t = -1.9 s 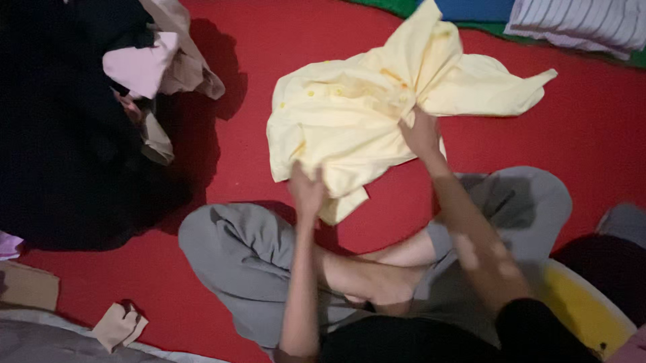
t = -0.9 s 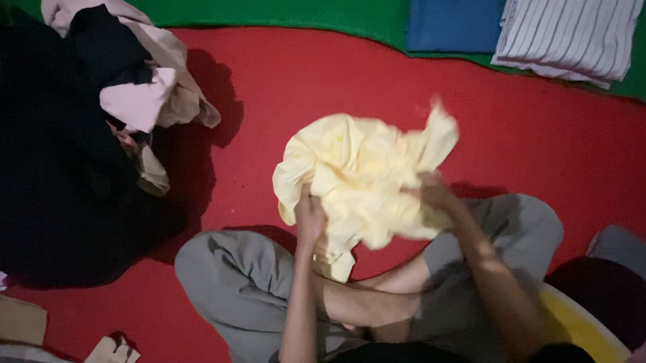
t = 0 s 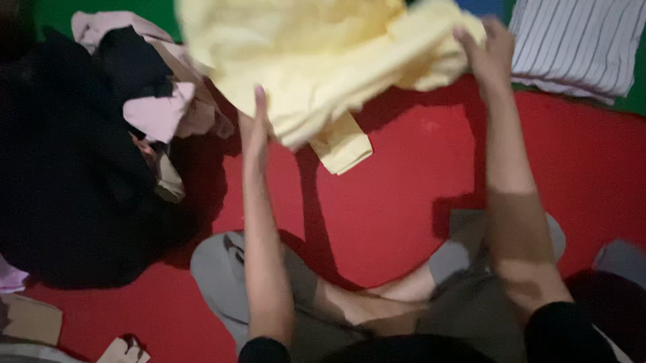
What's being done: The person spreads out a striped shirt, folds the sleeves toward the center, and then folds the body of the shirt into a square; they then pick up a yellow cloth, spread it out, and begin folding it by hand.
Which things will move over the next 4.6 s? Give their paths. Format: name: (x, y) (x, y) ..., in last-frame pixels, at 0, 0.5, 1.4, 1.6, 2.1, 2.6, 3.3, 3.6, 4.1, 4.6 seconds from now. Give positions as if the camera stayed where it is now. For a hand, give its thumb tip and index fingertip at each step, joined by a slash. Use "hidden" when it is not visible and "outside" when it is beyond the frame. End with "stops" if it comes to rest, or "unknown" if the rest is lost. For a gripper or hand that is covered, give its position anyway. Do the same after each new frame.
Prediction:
pale yellow button-up shirt: (323, 55) (354, 100) (360, 119) (360, 120) (363, 120) (372, 117) (380, 117) (380, 114) (378, 115) (363, 115)
left hand: (262, 93)/(243, 93) (283, 177)/(279, 171) (300, 199)/(296, 193) (314, 216)/(303, 197) (311, 226)/(282, 199) (332, 213)/(319, 205) (275, 129)/(289, 129) (290, 138)/(293, 129) (257, 133)/(247, 112) (222, 100)/(221, 99)
right hand: (456, 38)/(471, 27) (476, 162)/(479, 152) (480, 169)/(485, 178) (481, 172)/(488, 163) (484, 179)/(489, 158) (459, 177)/(464, 152) (333, 157)/(333, 153) (334, 153)/(335, 153) (344, 140)/(343, 138) (350, 106)/(370, 70)

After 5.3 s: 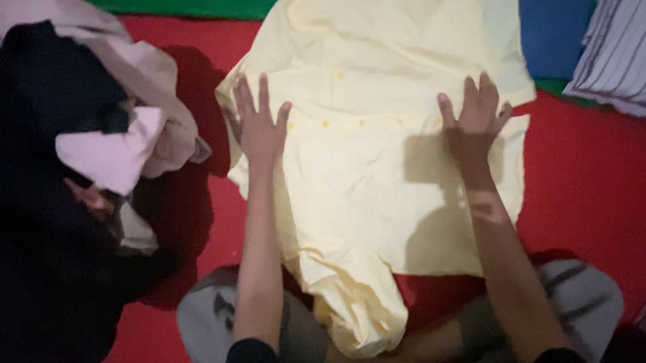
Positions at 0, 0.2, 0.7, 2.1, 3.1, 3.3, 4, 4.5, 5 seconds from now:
pale yellow button-up shirt: (378, 131) (378, 131) (380, 133) (379, 137) (369, 146) (369, 146) (369, 146) (372, 162) (372, 147)
left hand: (297, 107)/(268, 73) (285, 86)/(264, 68) (330, 43)/(307, 7) outside (358, 124)/(343, 85) (368, 155)/(351, 115) (343, 258)/(329, 230) outside/(346, 319) (294, 255)/(292, 235)
right hand: (439, 99)/(466, 77) (477, 67)/(489, 60) outside/(519, 5) outside (415, 145)/(444, 111) (437, 181)/(469, 151) (437, 247)/(451, 232) (480, 273)/(485, 263) (509, 223)/(505, 215)

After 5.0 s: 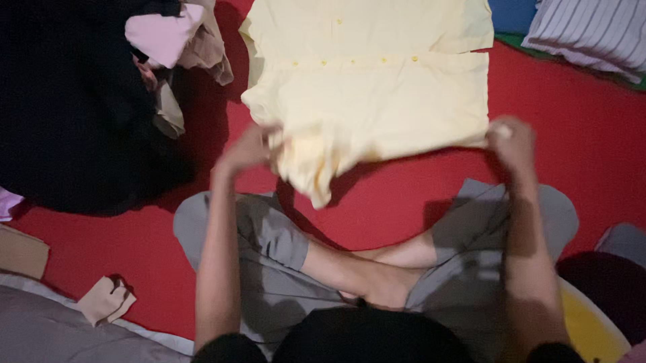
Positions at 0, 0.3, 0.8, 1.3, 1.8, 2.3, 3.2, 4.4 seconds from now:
pale yellow button-up shirt: (368, 71) (370, 54) (367, 61) (365, 74) (360, 86) (360, 83) (363, 93) (359, 94)
left hand: (286, 146)/(285, 131) (257, 51)/(247, 45) (253, 98)/(246, 92) (247, 129)/(243, 125) (251, 163)/(242, 149) (240, 153)/(234, 143) (267, 129)/(262, 127) (266, 117)/(296, 131)
right hand: (490, 130)/(487, 124) (488, 53)/(481, 55) (465, 89)/(470, 82) (469, 118)/(471, 110) (454, 159)/(480, 165) (472, 154)/(479, 153) (471, 134)/(489, 120) (528, 98)/(518, 101)

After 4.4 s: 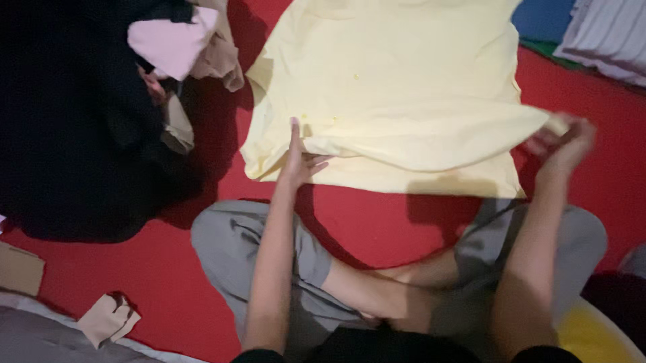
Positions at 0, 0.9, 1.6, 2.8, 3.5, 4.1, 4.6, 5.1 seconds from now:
pale yellow button-up shirt: (384, 101) (384, 99) (385, 94) (386, 92) (386, 92) (387, 100) (384, 114) (382, 132)
left hand: (289, 125)/(317, 137) (291, 151)/(293, 149) (291, 145)/(274, 163) (358, 123)/(353, 105) outside (287, 17)/(285, 7) (280, 99)/(281, 94) (279, 136)/(278, 128)
right hand: (571, 118)/(558, 120) (515, 127)/(521, 122) (532, 139)/(549, 127) (435, 135)/(465, 110) outside (497, 34)/(505, 22) (497, 112)/(499, 105) (487, 165)/(488, 152)

